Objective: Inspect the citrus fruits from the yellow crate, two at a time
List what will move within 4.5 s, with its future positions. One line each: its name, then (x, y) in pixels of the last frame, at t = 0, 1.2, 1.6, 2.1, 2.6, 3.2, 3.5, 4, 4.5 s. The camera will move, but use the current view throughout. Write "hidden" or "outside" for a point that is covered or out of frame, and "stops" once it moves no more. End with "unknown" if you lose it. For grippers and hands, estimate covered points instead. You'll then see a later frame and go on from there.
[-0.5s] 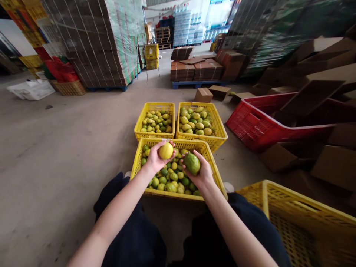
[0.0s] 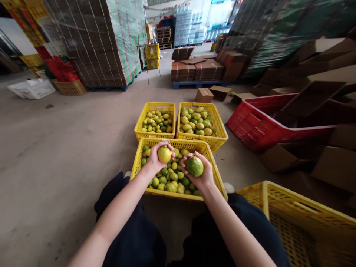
large green lemon: (194, 166) (188, 163) (191, 162) (191, 163) (192, 164) (193, 164) (192, 165) (191, 165) (188, 158)

